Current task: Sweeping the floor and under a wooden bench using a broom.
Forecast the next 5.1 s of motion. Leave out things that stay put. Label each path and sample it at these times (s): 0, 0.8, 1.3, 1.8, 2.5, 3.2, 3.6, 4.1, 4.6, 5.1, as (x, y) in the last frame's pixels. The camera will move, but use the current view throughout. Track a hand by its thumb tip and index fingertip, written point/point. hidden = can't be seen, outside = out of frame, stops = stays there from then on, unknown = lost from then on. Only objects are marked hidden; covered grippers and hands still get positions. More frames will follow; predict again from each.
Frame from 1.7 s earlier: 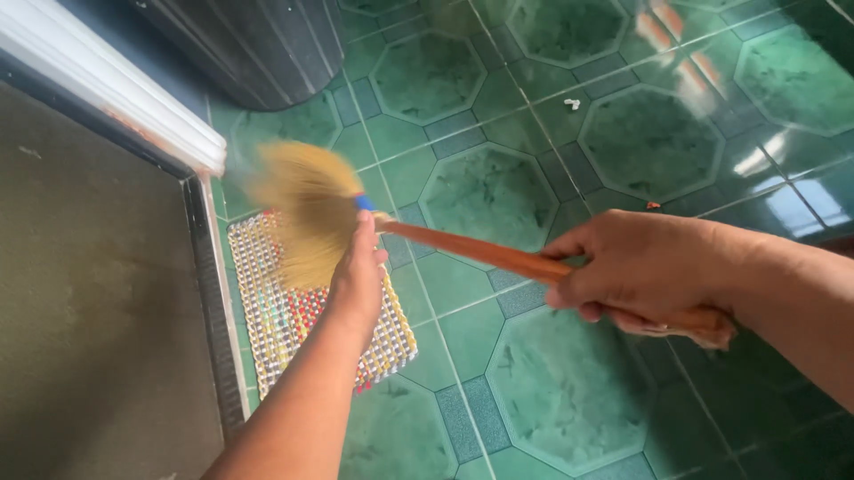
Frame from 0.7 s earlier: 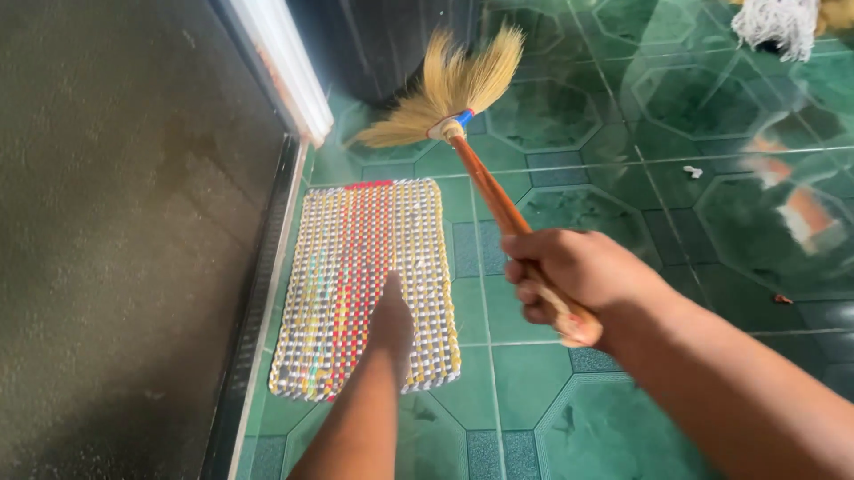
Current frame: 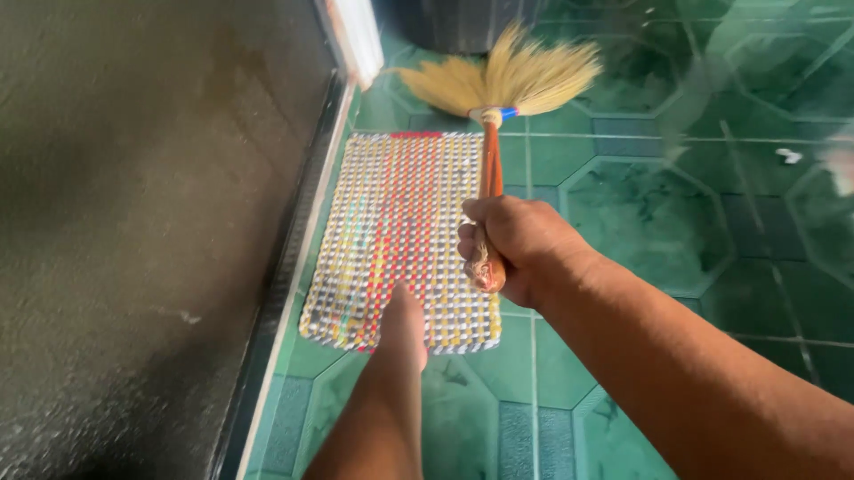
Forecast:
straw broom with orange handle: (491, 136) (457, 145) (467, 141) (576, 67) hidden outside outside outside hidden outside
multicolored woven mat: (406, 236) (406, 236) (394, 217) (459, 159) outside outside outside outside outside outside
left hand: (398, 283)/(415, 292) (391, 296)/(406, 311) (400, 290)/(411, 302) (427, 171)/(415, 179) outside outside outside outside outside outside
right hand: (469, 203)/(469, 215) (434, 221)/(438, 238) (458, 246)/(457, 254) (607, 216)/(621, 227) unknown

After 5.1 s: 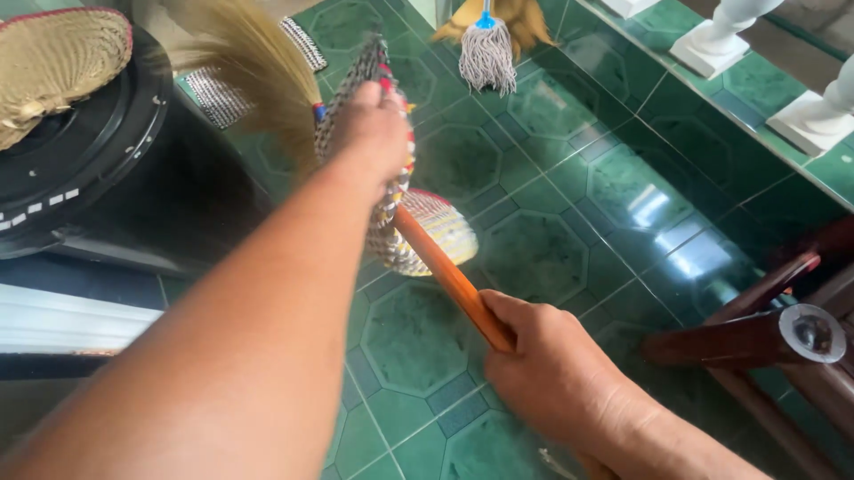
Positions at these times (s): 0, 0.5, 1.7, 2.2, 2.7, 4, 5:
straw broom with orange handle: (407, 224) (501, 61) (398, 314) (479, 186) (404, 235) (402, 227) outside
multicolored woven mat: (394, 203) (397, 190) (353, 217) (332, 207) (353, 233) (274, 268) (97, 464)
left hand: (395, 93)/(392, 105) (362, 76)/(367, 80) (322, 95)/(321, 102) (275, 83)/(278, 90) (317, 92)/(315, 91) (171, 190)/(194, 189) outside
right hand: (498, 355)/(475, 310) (558, 274)/(562, 253) (479, 433)/(469, 389) (567, 302)/(576, 288) (531, 336)/(534, 304) (548, 299)/(555, 280) (444, 474)/(455, 466)

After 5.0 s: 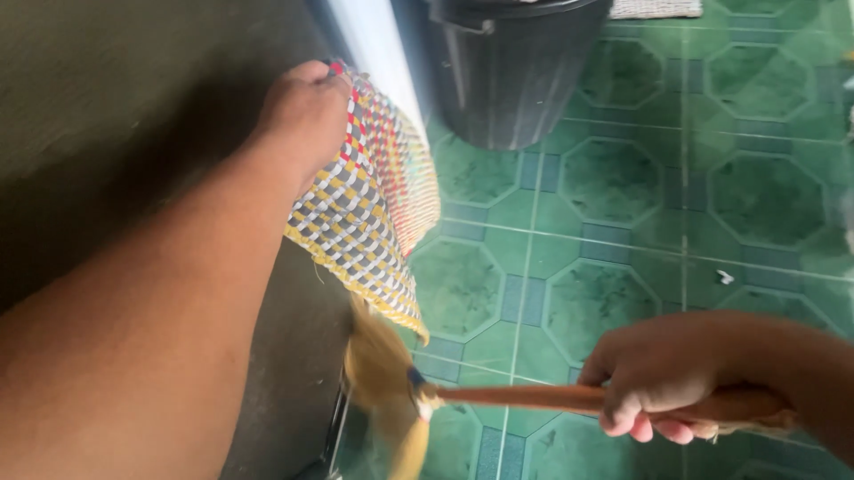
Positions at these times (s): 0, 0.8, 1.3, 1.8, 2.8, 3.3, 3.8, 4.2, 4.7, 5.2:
straw broom with orange handle: (454, 395) (434, 279) (540, 221) (560, 205) (594, 177) (439, 304) (513, 237) (473, 259) (368, 440) (428, 343)
multicolored woven mat: (374, 200) (252, 264) (307, 228) (345, 209) (373, 257) (368, 290) (336, 287) (322, 295) (233, 404) (204, 336)
left hand: (342, 79)/(353, 90) (255, 127)/(267, 127) (288, 96)/(295, 111) (300, 81)/(299, 76) (322, 154)/(320, 146) (319, 153)/(319, 145) (293, 157)/(294, 151) (275, 160)/(281, 157) (231, 172)/(238, 169) (215, 178)/(223, 176)
right hand: (616, 423)/(614, 426) (507, 283)/(517, 288) (612, 232)/(628, 241) unknown

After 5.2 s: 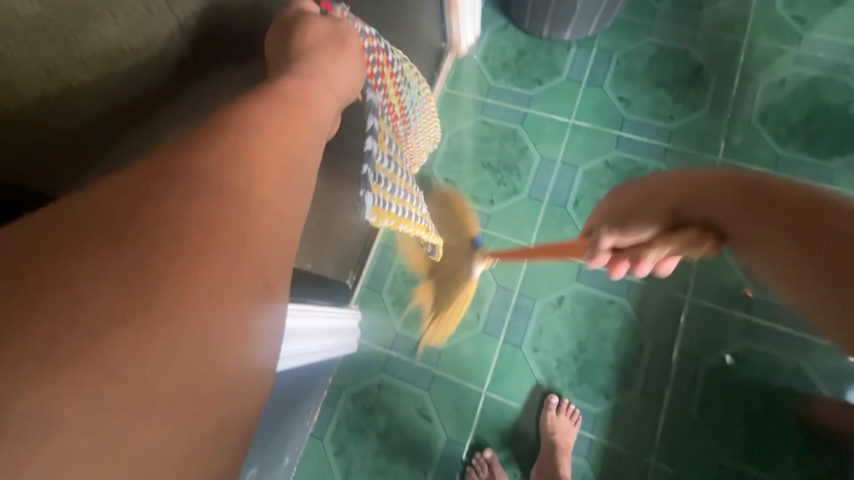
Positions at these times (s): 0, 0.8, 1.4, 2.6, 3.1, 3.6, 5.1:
straw broom with orange handle: (500, 256) (523, 167) (524, 150) hidden (605, 88) (546, 161) (668, 125)
multicolored woven mat: (394, 136) (388, 174) (390, 172) (393, 249) (495, 277) stops
left hand: (326, 27)/(330, 30) (343, 54)/(346, 62) (350, 89)/(355, 93) (336, 252)/(331, 248) (348, 211)/(352, 212) (444, 136)/(456, 142) (563, 19)/(563, 50)
right hand: (595, 262)/(595, 267) (689, 171)/(682, 161) (611, 152)/(618, 160) unknown

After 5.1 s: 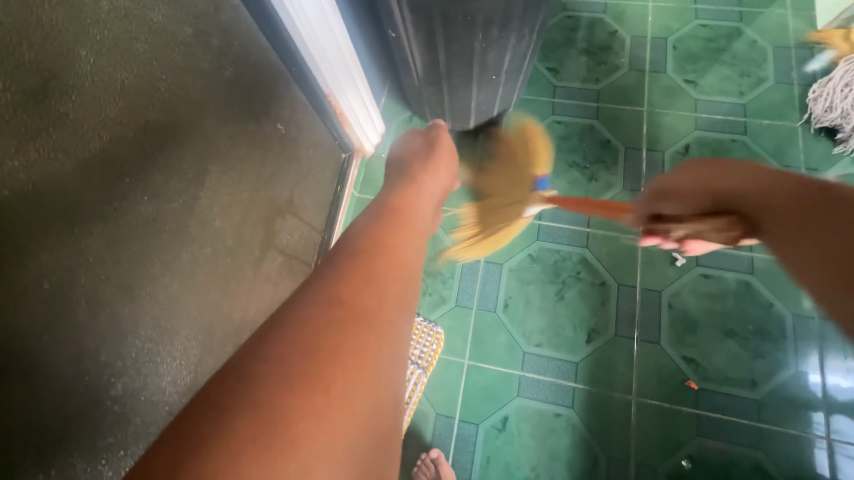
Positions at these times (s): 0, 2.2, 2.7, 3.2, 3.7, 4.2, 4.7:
straw broom with orange handle: (562, 203) hidden (465, 169) (503, 214) (532, 157) (548, 139) (566, 149)
left hand: (438, 121)/(449, 142) (453, 54)/(461, 84) (435, 59)/(445, 85) (443, 58)/(452, 83) (476, 36)/(479, 64) (523, 12)/(525, 44) (561, 15)/(559, 47)

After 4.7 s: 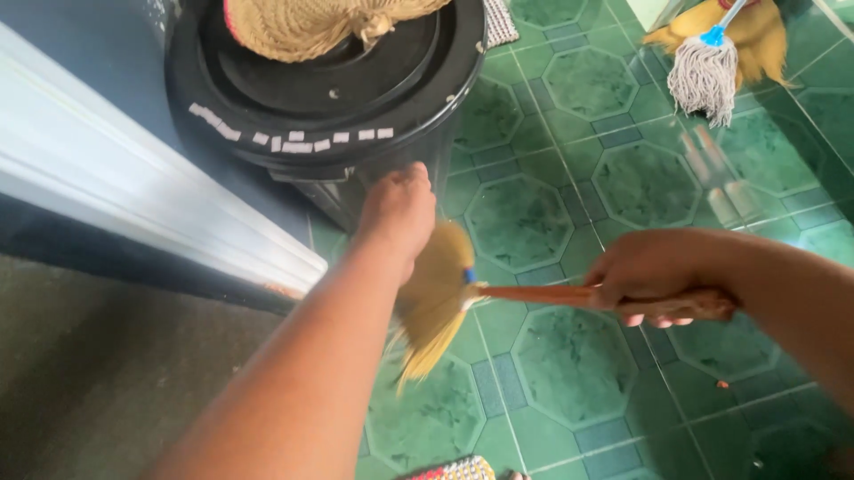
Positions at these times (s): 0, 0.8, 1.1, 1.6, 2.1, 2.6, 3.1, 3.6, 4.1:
straw broom with orange handle: (494, 292) (524, 286) (572, 285) (658, 128) (787, 90) (767, 175) outside outside outside
left hand: (417, 165)/(432, 191) (479, 145)/(484, 167) (502, 149)/(503, 169) (568, 170)/(559, 194) (759, 190)/(724, 205) (788, 282)/(763, 278) outside outside outside
right hand: (599, 301)/(595, 297) (668, 323)/(664, 322) (666, 334)/(659, 338) (792, 304)/(796, 268) outside outside outside outside outside

